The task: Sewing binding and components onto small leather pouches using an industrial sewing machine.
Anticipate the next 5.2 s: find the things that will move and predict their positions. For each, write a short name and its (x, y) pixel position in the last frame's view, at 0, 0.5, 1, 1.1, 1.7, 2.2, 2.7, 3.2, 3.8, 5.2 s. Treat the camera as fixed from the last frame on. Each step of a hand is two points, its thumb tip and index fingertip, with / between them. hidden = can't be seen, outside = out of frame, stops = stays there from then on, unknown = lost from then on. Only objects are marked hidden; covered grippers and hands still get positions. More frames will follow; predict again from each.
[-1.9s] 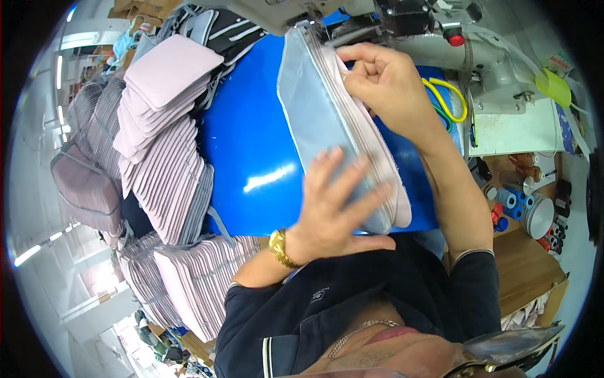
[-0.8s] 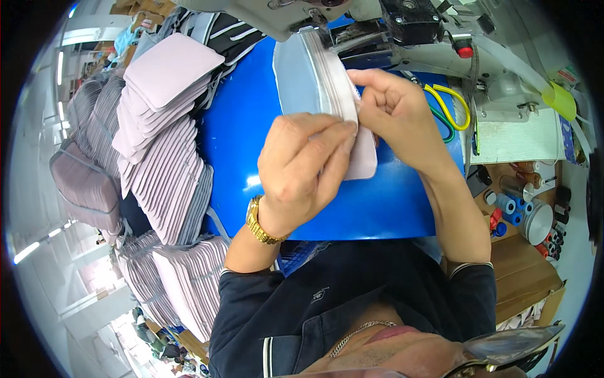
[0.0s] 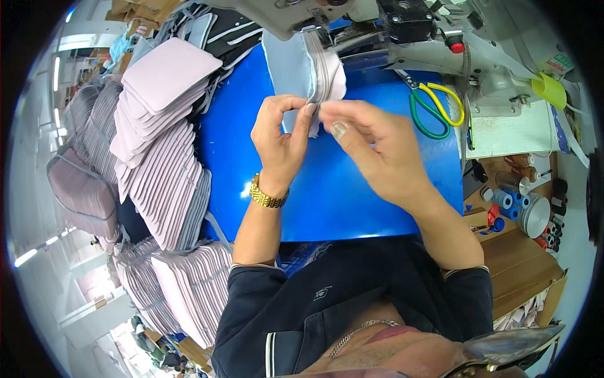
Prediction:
grey-lined pink zipper pouch: (304, 74) (298, 69) (299, 61) (299, 57) (300, 122) (309, 107) (302, 87) (295, 72) (290, 83) (273, 85)
left hand: (316, 108)/(299, 93) (303, 93)/(320, 65) (318, 104)/(335, 80) (318, 96)/(335, 71) (334, 69)/(334, 57) (351, 137)/(343, 105) (347, 120)/(338, 97) (320, 98)/(309, 92) (324, 109)/(319, 70) (326, 72)/(331, 57)
right hand: (335, 121)/(330, 109) (325, 104)/(334, 120) (320, 95)/(311, 119) (317, 88)/(309, 113) (330, 79)/(329, 104) (354, 145)/(367, 150) (345, 118)/(361, 129) (335, 93)/(366, 101) (326, 82)/(365, 102) (317, 76)/(302, 95)

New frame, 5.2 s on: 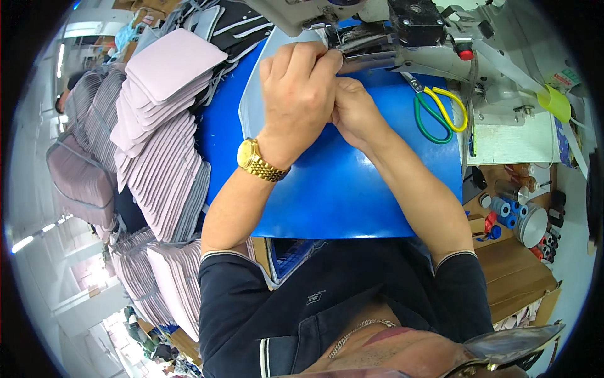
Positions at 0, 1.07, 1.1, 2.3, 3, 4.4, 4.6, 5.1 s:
grey-lined pink zipper pouch: (278, 80) (332, 156) (340, 156) (343, 136) (332, 112) (292, 67) (288, 65) (238, 44)
left hand: (332, 71)/(338, 56) (338, 69)/(339, 55) (337, 71)/(339, 57) (323, 53)/(317, 43) (332, 77)/(328, 94) (323, 66)/(311, 79) (332, 67)/(323, 75) (231, 50)/(225, 56)
right hand: (322, 74)/(307, 92) (341, 75)/(344, 99) (344, 74)/(350, 97) (456, 55)/(450, 67) (347, 88)/(343, 63) unknown

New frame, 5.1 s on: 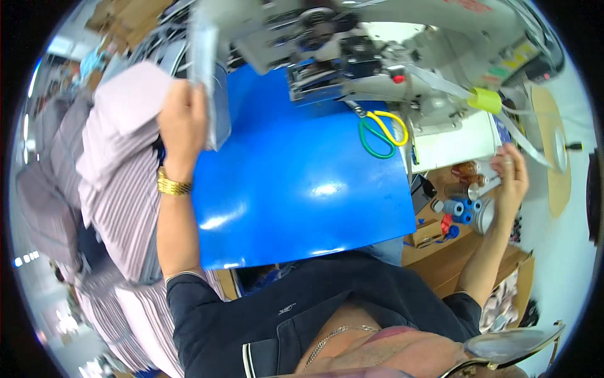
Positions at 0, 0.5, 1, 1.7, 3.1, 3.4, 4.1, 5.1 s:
pink zipper gusset strip: hidden hidden (494, 286) hidden hidden (536, 306) (490, 298) (461, 303)
left hand: (202, 85)/(195, 91) (258, 93)/(253, 87) (283, 148)/(274, 137) (285, 149)/(281, 141) (288, 152)/(287, 145) stops
right hand: (508, 158)/(508, 146) (534, 262)/(535, 254) (496, 282)/(502, 279) (541, 287)/(534, 287) unknown

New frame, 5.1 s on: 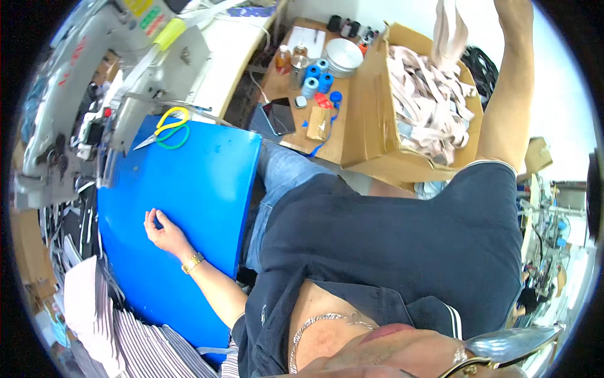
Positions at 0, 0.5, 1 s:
pink zipper gusset strip: (299, 113) (86, 238) (190, 247)
left hand: (158, 211)/(156, 210) (119, 226)/(81, 227) (175, 260)/(180, 261)

